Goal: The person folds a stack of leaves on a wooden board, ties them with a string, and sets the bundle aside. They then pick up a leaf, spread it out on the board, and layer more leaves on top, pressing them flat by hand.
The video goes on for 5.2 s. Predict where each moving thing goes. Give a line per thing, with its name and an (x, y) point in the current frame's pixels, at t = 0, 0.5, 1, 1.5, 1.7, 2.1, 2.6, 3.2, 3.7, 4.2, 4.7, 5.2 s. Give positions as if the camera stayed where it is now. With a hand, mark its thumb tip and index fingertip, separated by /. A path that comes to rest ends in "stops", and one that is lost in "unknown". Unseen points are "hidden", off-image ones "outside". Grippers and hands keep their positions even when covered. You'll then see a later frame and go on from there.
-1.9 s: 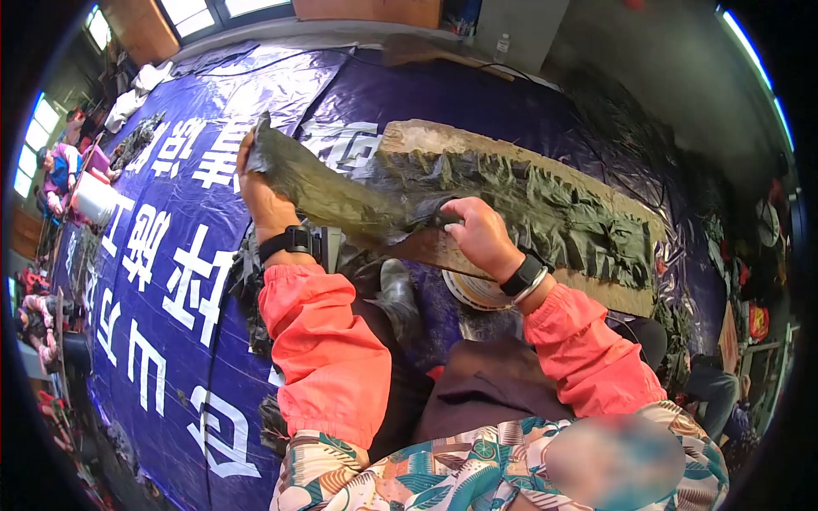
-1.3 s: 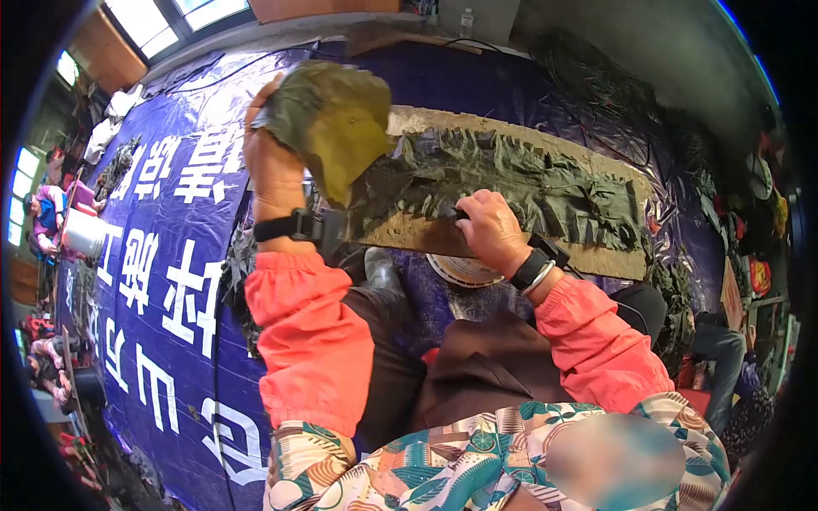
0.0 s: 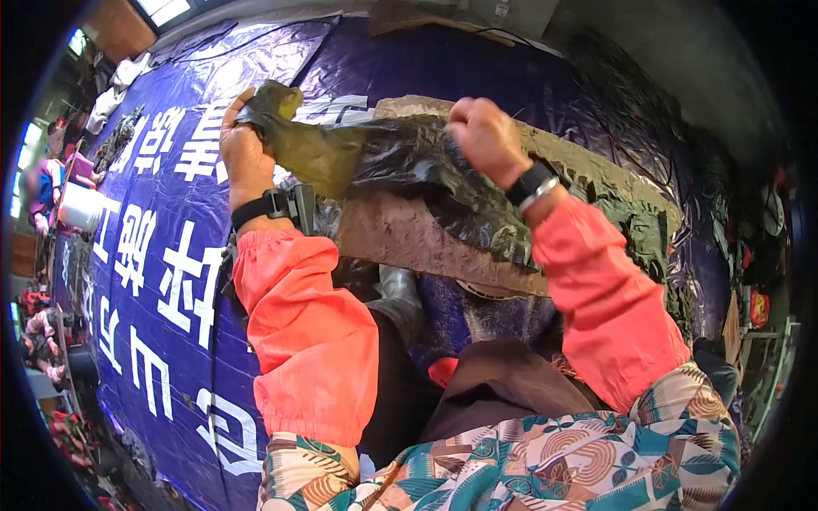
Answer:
long olive-green kelp leaf: (403, 156) (385, 158) (398, 171) (447, 188) (466, 196) (454, 191) (416, 175) (396, 172) (405, 181) (427, 184) (469, 198) (459, 193)
left hand: (253, 107)/(256, 86) (251, 105)/(249, 82) (261, 94)/(261, 73) (278, 63)/(280, 41) (408, 106)/(457, 90) (341, 137)/(351, 105) (358, 193)/(346, 186) (360, 182)/(348, 179) (346, 192)/(336, 195) (351, 160)/(343, 161) stops
right hand: (453, 127)/(457, 121) (417, 187)/(420, 184) (410, 250)/(408, 238) (452, 286)/(443, 271) (471, 310)/(464, 289) (538, 255)/(535, 243) (469, 142)/(472, 127) (373, 103)/(372, 104) (435, 79)/(428, 73) (509, 183)/(505, 172) (595, 204)/(595, 186) (519, 186)/(526, 175)

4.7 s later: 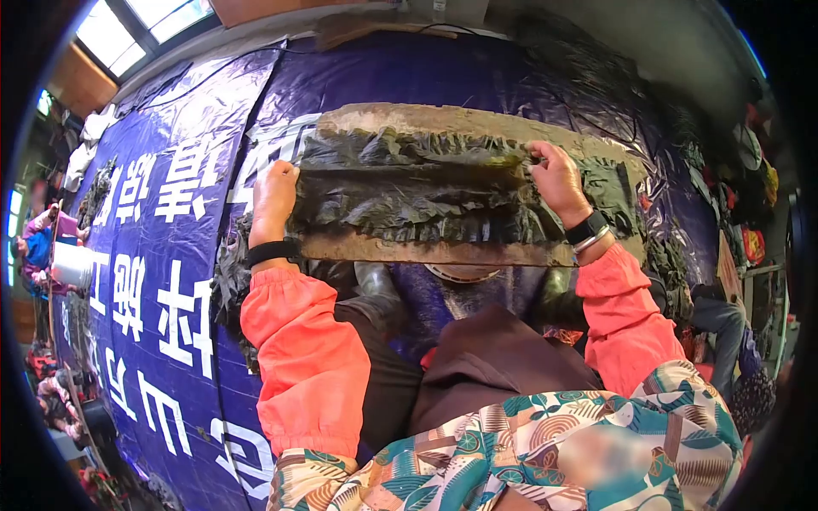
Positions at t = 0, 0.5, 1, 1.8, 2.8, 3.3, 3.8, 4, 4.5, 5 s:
long olive-green kelp leaf: (409, 185) (400, 184) (413, 184) (383, 189) (411, 185) (413, 186) (393, 191) (400, 185) (401, 185) (387, 188)
left hand: (299, 169)/(292, 172) (298, 174)/(291, 176) (297, 177)/(292, 179) (297, 174)/(298, 184) (291, 168)/(293, 184) (292, 148)/(295, 147) (294, 160)/(294, 158) (299, 162)/(295, 161) (302, 169)/(298, 181) (301, 168)/(300, 181)
right hand: (536, 167)/(532, 149) (456, 165)/(462, 154) (522, 140)/(524, 138) (476, 173)/(472, 160) (301, 235)/(303, 227) (296, 227)/(295, 210) (467, 198)/(461, 192) (488, 203)/(485, 200) (507, 173)/(510, 162) (454, 199)/(455, 189)

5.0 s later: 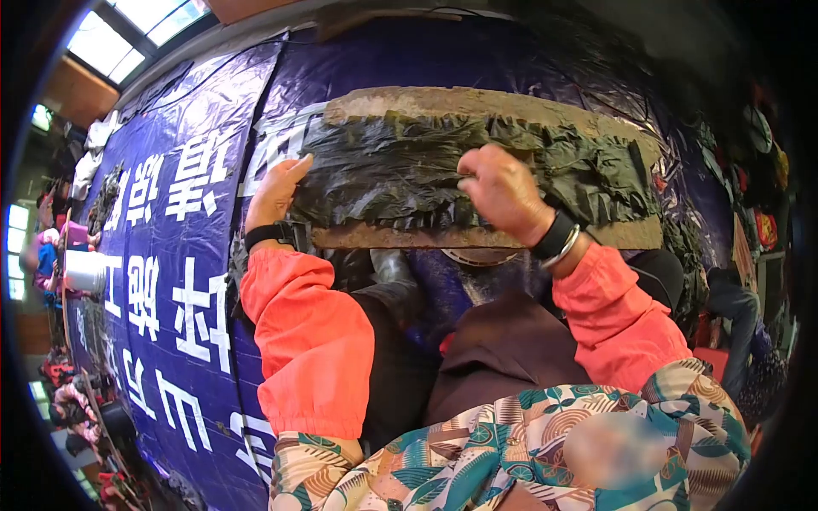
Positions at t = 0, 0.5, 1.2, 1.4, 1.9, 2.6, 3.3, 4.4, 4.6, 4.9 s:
long olive-green kelp leaf: (399, 172) (385, 160) (414, 164) (405, 164) (396, 166) (413, 169) hidden hidden hidden hidden
stack of dark green kelp leaves: (467, 185) (467, 185) (467, 185) (481, 160) (470, 166) (497, 165) (589, 159) (572, 171) (558, 168) (576, 173)
left hand: (309, 157)/(310, 170) (309, 181)/(314, 175) (305, 150)/(307, 169) (307, 151)/(307, 160) (310, 156)/(313, 154) (313, 149)/(316, 152) (344, 87)/(338, 92) (435, 164)/(412, 149) (422, 161)/(416, 132) (430, 158)/(416, 128)
right hand: (469, 181)/(469, 171) (354, 230)/(352, 206) (309, 202)/(308, 194) (311, 219)/(310, 183) (306, 218)/(315, 167) (330, 192)/(326, 177) (403, 169)/(406, 142) (547, 191)/(555, 173) (522, 209)/(528, 190) (560, 209)/(564, 189)

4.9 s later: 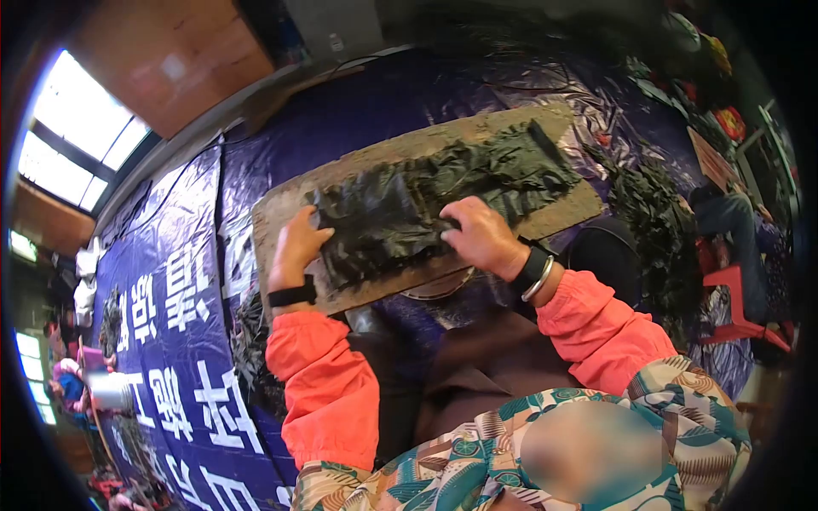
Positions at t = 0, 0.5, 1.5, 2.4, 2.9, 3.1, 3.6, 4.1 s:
stack of dark green kelp leaves: (441, 198) (448, 199) (449, 197) (423, 217) (421, 207) (421, 207) (424, 205) (413, 214)
left hand: (331, 233)/(315, 211) (384, 191)/(380, 174) (427, 196)/(426, 195) (413, 155)/(438, 165) (419, 181)/(408, 161) (411, 188)/(398, 160) (432, 215)/(433, 190) (483, 228)/(490, 202)
right hand: (449, 233)/(448, 213) (553, 157)/(565, 153) (552, 151)/(563, 148) (447, 165)/(453, 162) (455, 247)/(454, 231) (487, 192)/(485, 186) (501, 186)/(502, 178) (479, 144)/(474, 141)

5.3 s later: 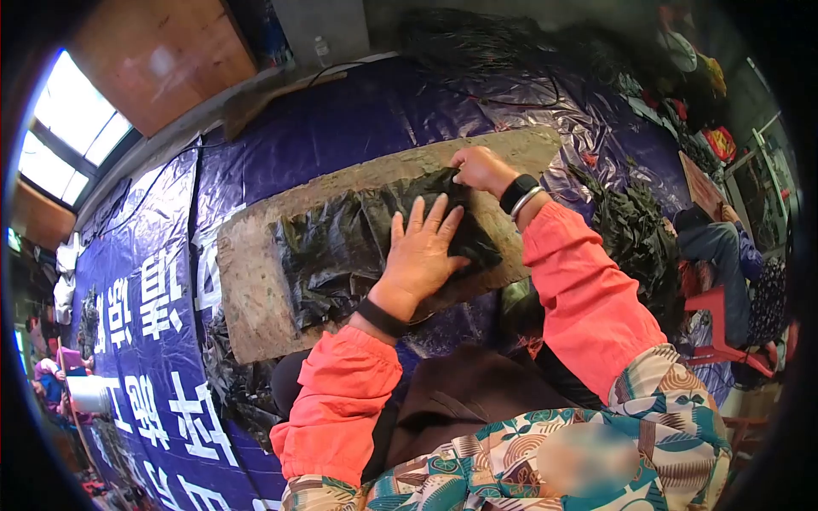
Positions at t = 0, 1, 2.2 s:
stack of dark green kelp leaves: (383, 243) (374, 248) (444, 232)
left hand: (464, 255)/(456, 206) (459, 268)/(454, 224) (445, 150)/(451, 145)
right hand: (462, 169)/(457, 162) (473, 135)/(471, 125) (472, 197)/(474, 194)

